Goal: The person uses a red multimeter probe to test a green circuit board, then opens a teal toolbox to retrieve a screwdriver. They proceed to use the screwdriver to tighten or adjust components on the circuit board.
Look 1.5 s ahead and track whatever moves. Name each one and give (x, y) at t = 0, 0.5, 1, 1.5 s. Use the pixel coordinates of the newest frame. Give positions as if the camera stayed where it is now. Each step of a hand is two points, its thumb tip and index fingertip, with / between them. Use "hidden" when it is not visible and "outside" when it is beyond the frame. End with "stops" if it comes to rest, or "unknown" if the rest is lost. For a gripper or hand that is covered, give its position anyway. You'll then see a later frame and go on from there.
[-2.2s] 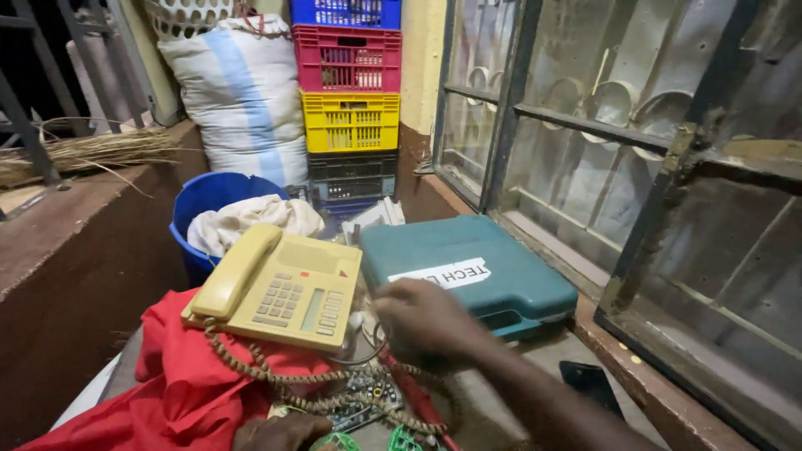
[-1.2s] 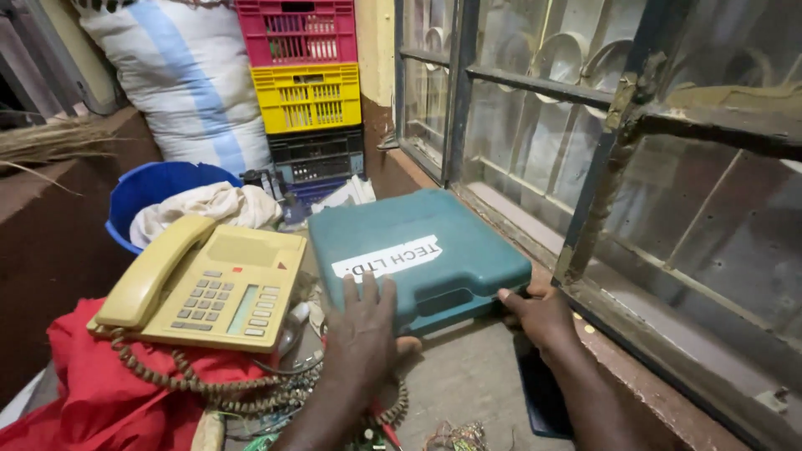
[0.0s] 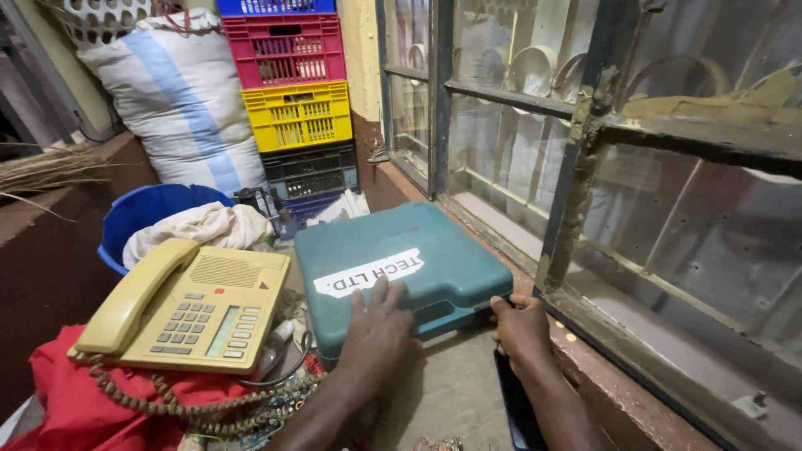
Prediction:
teal toolbox: (399, 273) (402, 266) (390, 255) (384, 250)
left hand: (423, 347)/(417, 336) (418, 319)/(411, 315) (358, 162)/(346, 148) (339, 134)/(329, 125)
right hand: (495, 295)/(512, 295) (506, 284)/(503, 311) (415, 342)/(411, 327) (419, 348)/(418, 335)

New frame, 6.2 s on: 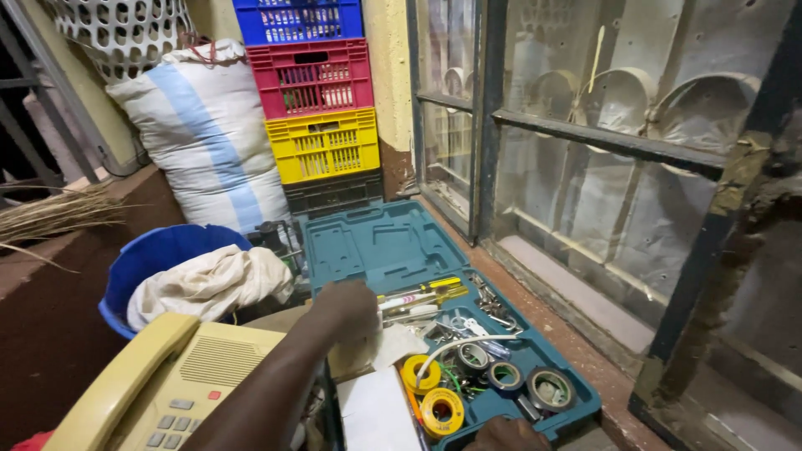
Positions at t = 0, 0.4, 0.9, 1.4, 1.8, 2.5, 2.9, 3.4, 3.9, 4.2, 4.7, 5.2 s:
clear-handled screwdriver: (403, 309) (403, 309) (403, 309) (403, 309) (403, 309) (356, 328) (358, 298) (416, 263) (349, 316) (341, 330) (361, 301) (485, 304)
left hand: (372, 326)/(364, 328) (371, 318)/(362, 326) (365, 293)/(368, 308) (355, 300)/(364, 313) (403, 393)/(382, 360) (397, 389)/(379, 375) (398, 386)/(378, 371) (398, 387)/(380, 373) (397, 384)/(378, 368) (398, 386)/(379, 369) (398, 392)/(378, 378) (398, 389)/(385, 371)
right hand: outside outside outside outside (445, 427)/(452, 416) (381, 321)/(381, 324) (378, 299)/(382, 308) (409, 282)/(422, 289) (356, 331)/(374, 329) (359, 335)/(369, 326) (374, 319)/(370, 312) (490, 323)/(504, 327)

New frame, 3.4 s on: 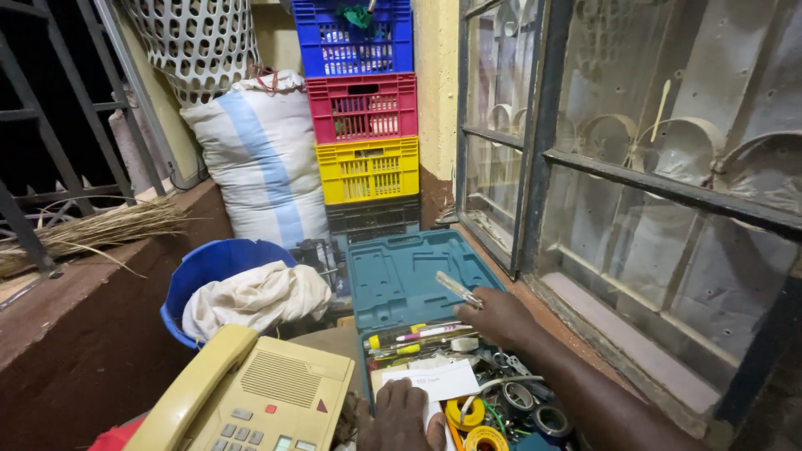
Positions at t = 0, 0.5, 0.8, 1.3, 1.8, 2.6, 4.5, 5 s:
clear-handled screwdriver: (464, 292) (395, 340) (386, 353) (409, 325) (535, 339) outside (578, 415) (429, 402)
left hand: (440, 416)/(421, 399) (441, 413)/(421, 395) (441, 415)/(422, 395) (441, 421)/(421, 405) (443, 418)/(430, 399) outside/(491, 447) outside/(436, 433) outside/(438, 435)
right hand: (456, 310)/(468, 318) (401, 355)/(418, 354) (403, 359)/(412, 350) (420, 345)/(415, 337) (541, 360)/(554, 366) outside outside/(555, 445) (454, 396)/(446, 397)

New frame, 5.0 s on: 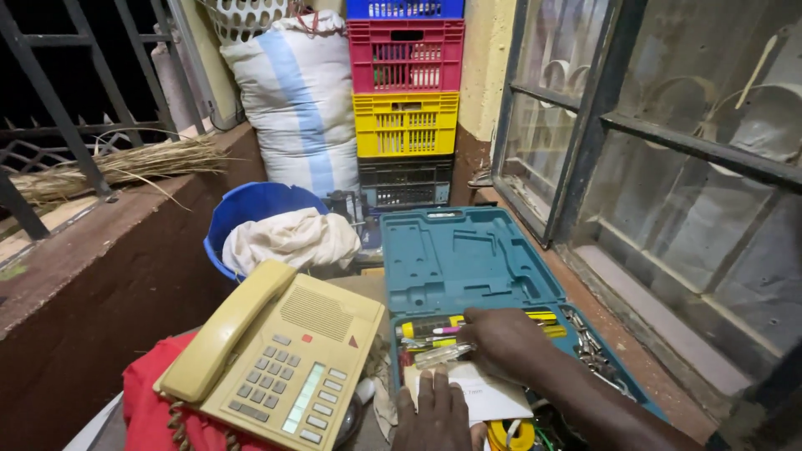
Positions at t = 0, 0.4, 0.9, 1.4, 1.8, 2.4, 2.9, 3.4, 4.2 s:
clear-handled screwdriver: (449, 353) (446, 355) (482, 307) (526, 324) (518, 338) (514, 346) (517, 353) (513, 361) (511, 358)
left hand: (484, 432)/(453, 384) (480, 427)/(453, 382) (470, 394)/(451, 391) (411, 365)/(418, 352) (433, 351)/(427, 350) (430, 354)/(427, 352) (420, 359)/(418, 355) (428, 353)/(427, 356) (440, 352)/(428, 364)
right hand: (474, 350)/(466, 350) (464, 350)/(461, 344) (480, 323)/(497, 336) (516, 334)/(531, 355) (516, 349)/(516, 344) (510, 360)/(513, 366) (515, 364)/(524, 376) (507, 374)/(515, 381) (510, 372)/(515, 375)

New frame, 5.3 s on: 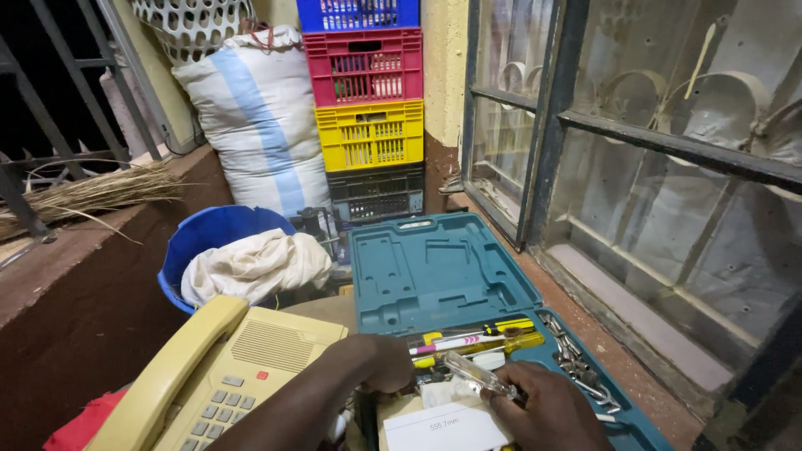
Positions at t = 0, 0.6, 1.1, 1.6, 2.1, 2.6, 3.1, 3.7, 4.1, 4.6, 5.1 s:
clear-handled screwdriver: (482, 377) (484, 377) (484, 378) (485, 377) (484, 377) (482, 375) (462, 401) (457, 378) (450, 439) stops
small yellow screwdriver: hidden hidden hidden hidden hidden hidden (413, 342) (423, 372) outside outside outside
left hand: (393, 376)/(388, 391) (395, 375)/(392, 373) (398, 379)/(392, 373) (397, 386)/(385, 372) (397, 384)/(390, 380) (380, 348)/(369, 351) (400, 340)/(386, 359) (356, 443)/(354, 443) outside outside outside
right hand: (485, 391)/(494, 398) (486, 393)/(500, 403) (492, 394)/(496, 401) (488, 394)/(490, 397) (487, 394)/(489, 396) (486, 392)/(489, 399) (475, 409)/(474, 395) (490, 362)/(492, 358) outside outside/(488, 447) outside

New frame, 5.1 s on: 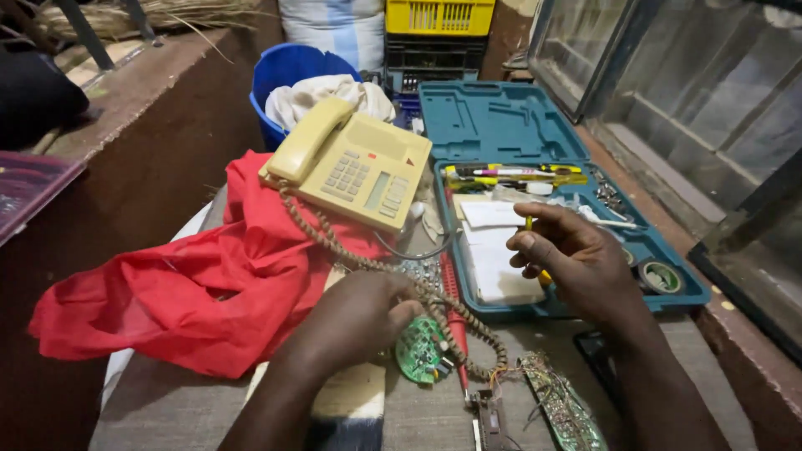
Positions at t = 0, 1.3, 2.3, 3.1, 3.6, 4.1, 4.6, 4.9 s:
small yellow screwdriver: (528, 227) (462, 279) (438, 275) (436, 282) (433, 282) (431, 295) (429, 290) (440, 286)
left hand: (417, 311)/(421, 309) (372, 277)/(371, 288) (386, 272)/(389, 255) (389, 275)/(394, 260) stops
right hand: (524, 242)/(517, 207) (479, 253)/(464, 242) (456, 279)/(454, 253) (454, 281)/(450, 265) (451, 283)/(444, 269) (444, 293)/(441, 281) (441, 292)/(450, 284) (452, 279)/(460, 283)

